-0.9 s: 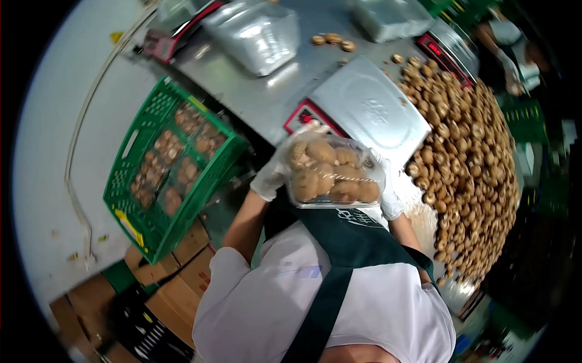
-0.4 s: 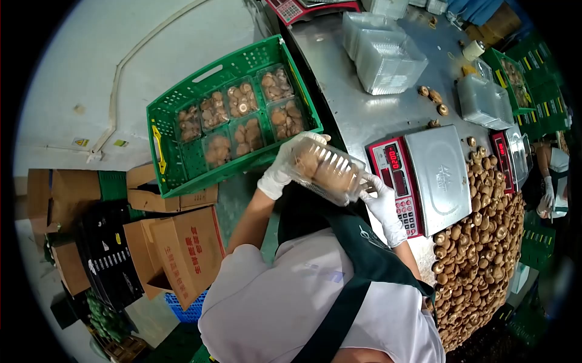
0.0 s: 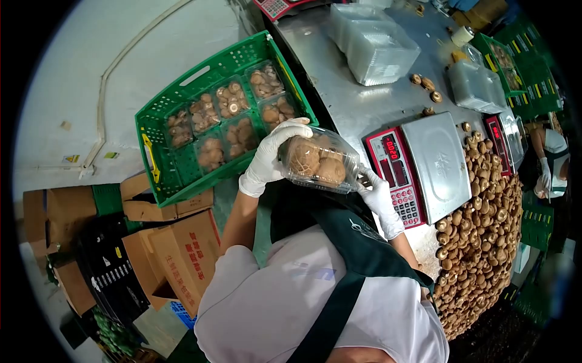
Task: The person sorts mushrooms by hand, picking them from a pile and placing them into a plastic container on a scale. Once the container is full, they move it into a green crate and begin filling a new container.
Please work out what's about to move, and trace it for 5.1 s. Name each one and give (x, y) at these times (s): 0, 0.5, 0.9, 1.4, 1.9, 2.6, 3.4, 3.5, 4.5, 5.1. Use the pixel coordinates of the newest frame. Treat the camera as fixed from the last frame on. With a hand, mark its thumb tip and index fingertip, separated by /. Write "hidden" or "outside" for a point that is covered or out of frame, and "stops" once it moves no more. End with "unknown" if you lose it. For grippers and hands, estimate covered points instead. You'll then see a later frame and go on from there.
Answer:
clear plastic container filled with mushrooms: (320, 161) (184, 143) (184, 166) hidden hidden hidden hidden hidden hidden hidden
empty clear plastic container: (352, 24) (352, 24) (352, 24) (352, 24) outside (440, 152) (443, 161) stops
brown shiitake mushroom: hidden hidden hidden (416, 271) (416, 271) (430, 258) hidden hidden hidden hidden
left hand: (308, 168)/(308, 133) (173, 135)/(171, 138) (212, 112)/(206, 110) (397, 55)/(396, 45) outside (430, 179)/(441, 175) (446, 273)/(459, 268) (440, 273)/(454, 271) (439, 266)/(458, 259) (411, 268)/(428, 264)
right hand: (353, 184)/(355, 167) (350, 189)/(349, 179) (355, 193)/(355, 185) (381, 214)/(382, 207) (392, 248)/(392, 243) (430, 262)/(431, 263) (451, 294)/(451, 290) (437, 314)/(437, 310) (436, 279)/(447, 285) (417, 280)/(427, 274)

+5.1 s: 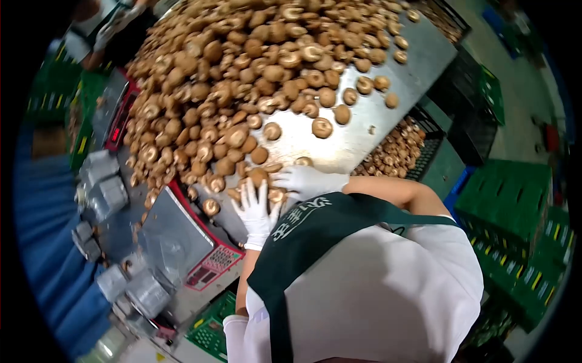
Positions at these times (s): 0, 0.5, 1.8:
left hand: (279, 202)/(263, 181) (245, 181)/(215, 166) (236, 184)/(213, 169)
right hand: (287, 193)/(274, 184) (259, 132)/(251, 110) (251, 179)/(249, 167)

